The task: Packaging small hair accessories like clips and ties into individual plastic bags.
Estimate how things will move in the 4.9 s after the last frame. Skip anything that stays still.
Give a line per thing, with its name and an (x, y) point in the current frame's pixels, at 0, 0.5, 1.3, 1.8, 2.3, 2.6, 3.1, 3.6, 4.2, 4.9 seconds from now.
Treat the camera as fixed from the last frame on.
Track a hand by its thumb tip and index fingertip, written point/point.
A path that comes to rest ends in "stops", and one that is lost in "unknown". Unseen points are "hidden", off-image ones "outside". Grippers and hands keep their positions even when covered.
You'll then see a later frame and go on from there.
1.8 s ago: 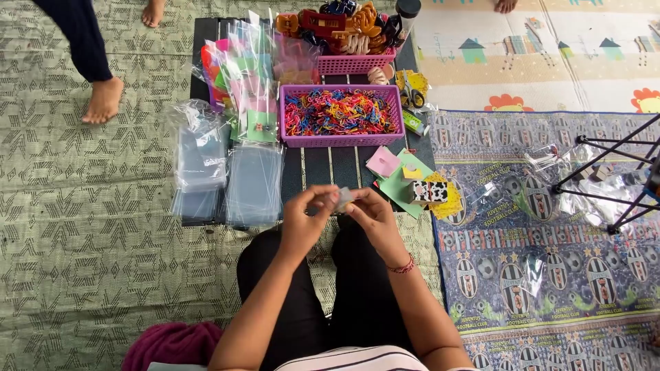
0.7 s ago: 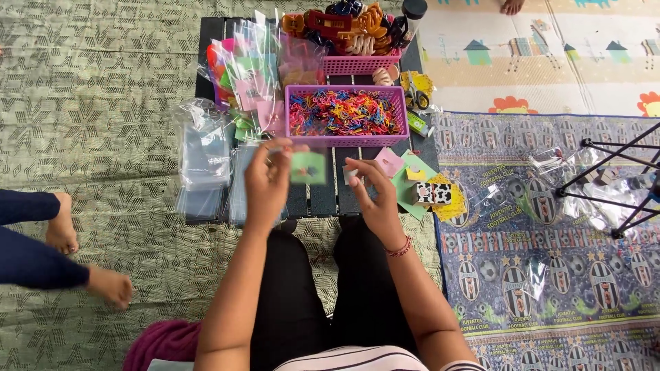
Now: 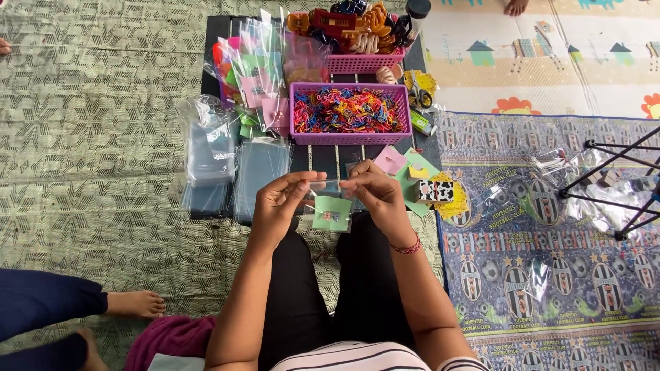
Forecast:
clear bag with green card: (331, 208) (314, 194) (334, 216) (331, 219) (333, 223) (332, 220) (331, 219) (335, 222) (331, 225) (330, 218)
yellow header tag: (352, 169) (352, 169) (345, 178) (338, 190) (342, 195) (345, 195) (346, 195) (348, 196) (345, 197) (349, 199)
left hand: (306, 180)/(316, 173) (302, 177)/(303, 175) (332, 195)/(331, 194) (325, 198)/(326, 191) (332, 199)/(331, 194) (329, 195)/(331, 194) (331, 197)/(330, 193) (333, 197)/(334, 194) (330, 201)/(323, 184) (325, 212)/(336, 189)
right hand: (348, 184)/(340, 183) (360, 171)/(352, 158) (353, 176)/(353, 168) (335, 203)/(337, 192) (346, 199)/(354, 175) (348, 198)/(354, 171) (348, 200)/(352, 172) (349, 198)/(353, 170) (359, 190)/(346, 176) (353, 208)/(349, 195)

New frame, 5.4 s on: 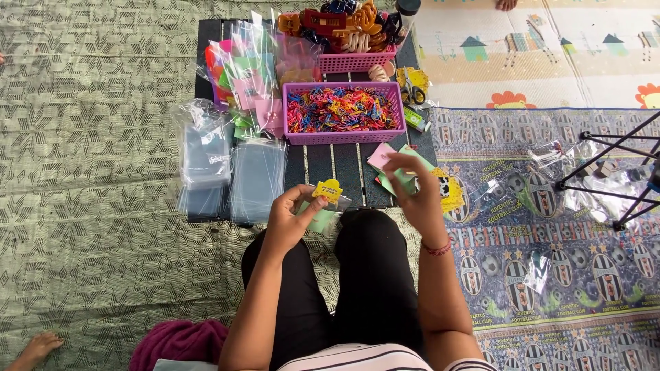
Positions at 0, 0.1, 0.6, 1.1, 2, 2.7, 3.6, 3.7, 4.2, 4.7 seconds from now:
clear bag with green card: (322, 214) (320, 214) (323, 200) (337, 178) (344, 193) (340, 194) (343, 195) (343, 195) (339, 205) (332, 203)
yellow header tag: (328, 191) (324, 189) (318, 173) (330, 150) (342, 166) (339, 168) (343, 169) (343, 171) hidden hidden
pile of bagged colored cards: (246, 72) (246, 72) (246, 72) (246, 72) (246, 72) (246, 72) (246, 72) (246, 72) (246, 72) (245, 58)
left hand: (329, 199)/(327, 196) (324, 197)/(321, 195) (320, 179)/(319, 181) (333, 157)/(334, 158) (342, 171)/(340, 172) (340, 176)/(336, 175) (341, 178)/(343, 172) (341, 178)/(342, 168) (339, 182)/(338, 176) (339, 184)/(340, 177)
right hand: (385, 172)/(385, 159) (412, 163)/(413, 150) (433, 171)/(428, 161) (428, 176)/(420, 172) (427, 171)/(423, 162) (339, 78)/(362, 101) (354, 100)/(350, 94) (352, 96)/(348, 86) (205, 86)/(200, 93) (215, 81)/(212, 77)

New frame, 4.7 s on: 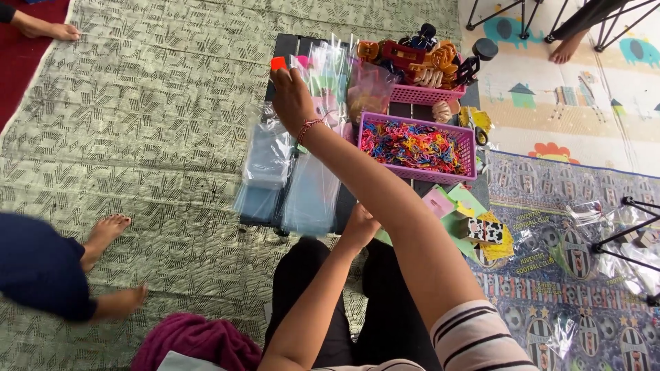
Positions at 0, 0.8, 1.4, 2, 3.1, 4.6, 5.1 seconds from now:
clear bag with green card: (384, 236) (393, 238) (396, 237) (387, 224) (394, 234) (395, 227) (398, 229)
yellow header tag: hidden (383, 214) (390, 212) (385, 196) (398, 206) stops
yellow stapler: hidden (304, 106) (290, 91) (441, 146) (444, 216) (424, 220) (427, 217)
pile of bagged colored cards: (325, 82) (326, 80) (345, 102) stops
left hand: (395, 219)/(395, 211) (399, 218)/(403, 207) (401, 219)/(402, 209) (385, 209)/(384, 206) (397, 214)/(392, 211) stops
right hand: (289, 98)/(286, 94) (315, 95)/(316, 92) (291, 82)/(291, 77) (476, 117)/(425, 98) (412, 220)/(427, 201) (437, 206)/(415, 203) (446, 203)/(415, 207)

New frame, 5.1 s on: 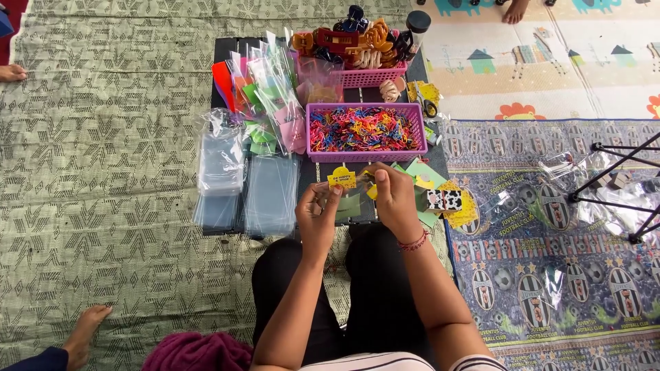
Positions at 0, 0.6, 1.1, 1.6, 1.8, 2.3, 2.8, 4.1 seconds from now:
yellow stapler: (371, 185) (379, 188) (367, 187) (368, 186) (369, 185) (371, 184) (380, 181) (414, 205)
left hand: (340, 187)/(340, 186) (343, 187)/(338, 188) (352, 191)/(344, 188) (352, 193)/(346, 191) (353, 194)/(347, 191) (354, 196)/(351, 193) (333, 185)/(317, 164) (270, 120)/(268, 119)
right hand: (383, 168)/(360, 178) (357, 182)/(357, 179) (370, 166)/(363, 183) (372, 164)/(366, 186) (374, 165)/(368, 185) (382, 162)/(363, 177) (358, 181)/(358, 180) (399, 196)/(395, 192)

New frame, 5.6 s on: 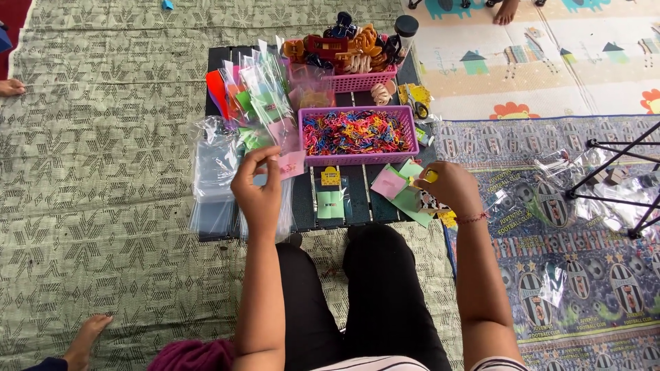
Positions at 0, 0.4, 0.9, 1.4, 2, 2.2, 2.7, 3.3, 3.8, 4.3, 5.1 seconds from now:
yellow stapler: (430, 177) (418, 173) (427, 167) (398, 169) (382, 183) (389, 183) (385, 189) (395, 185) (435, 165) (424, 171) (442, 164)
clear bag with pink card: (289, 164) (301, 172) (319, 163) (341, 187) (340, 195) (343, 203) (347, 187) (351, 196) (343, 196) stops
left hand: (273, 160)/(279, 152) (294, 159)/(286, 149) (306, 153)/(300, 140) (329, 174)/(323, 155) (328, 183)/(325, 163) (324, 185)/(323, 170) (329, 190)/(331, 182) (346, 187)/(345, 180) (337, 181)/(337, 177) stops
right hand: (420, 185)/(425, 180) (410, 186)/(417, 171) (420, 175)/(418, 168) (367, 168)/(368, 159) (361, 176)/(356, 172) (364, 181)/(362, 176) (366, 187)/(361, 180) (368, 182)/(368, 176) (428, 168)/(425, 163) (419, 188)/(423, 172) (431, 171)/(429, 168)

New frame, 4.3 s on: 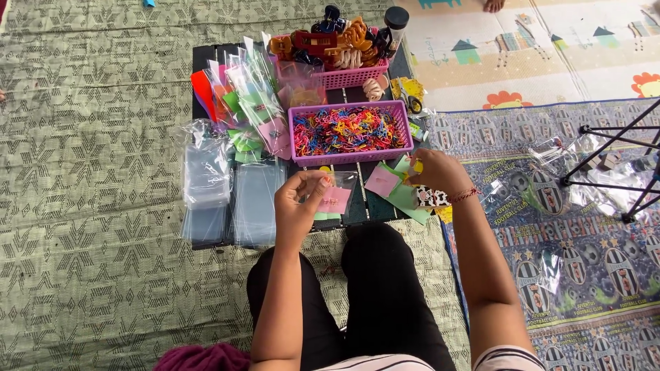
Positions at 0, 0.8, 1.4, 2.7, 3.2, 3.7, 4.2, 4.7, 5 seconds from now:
yellow stapler: (417, 166) (434, 158) (400, 200) (400, 178) (388, 182) (385, 179) (386, 180) (383, 185) (389, 184)
clear bag with pink card: (334, 197) (334, 197) (357, 227) (345, 213) (347, 213) (345, 212) (343, 206) stops
yellow header tag: (410, 175) (414, 172) (367, 197) (365, 183) (358, 194) (358, 189) (350, 178) (352, 180) (345, 176)
left hand: (326, 181)/(326, 178) (328, 181)/(328, 178) (352, 204)/(352, 200) (348, 196)/(351, 190) (349, 196)/(346, 188) (340, 190)/(346, 182) (341, 189)/(337, 178) (335, 185)/(338, 180) (333, 185)/(333, 178)
right hand: (412, 184)/(416, 167) (423, 166)/(421, 163) (386, 191)/(378, 192) (376, 179)/(373, 173) (368, 189)/(366, 181) (366, 185)/(366, 173) (361, 190)/(364, 167) (364, 191)/(362, 172) (364, 182)/(364, 168)

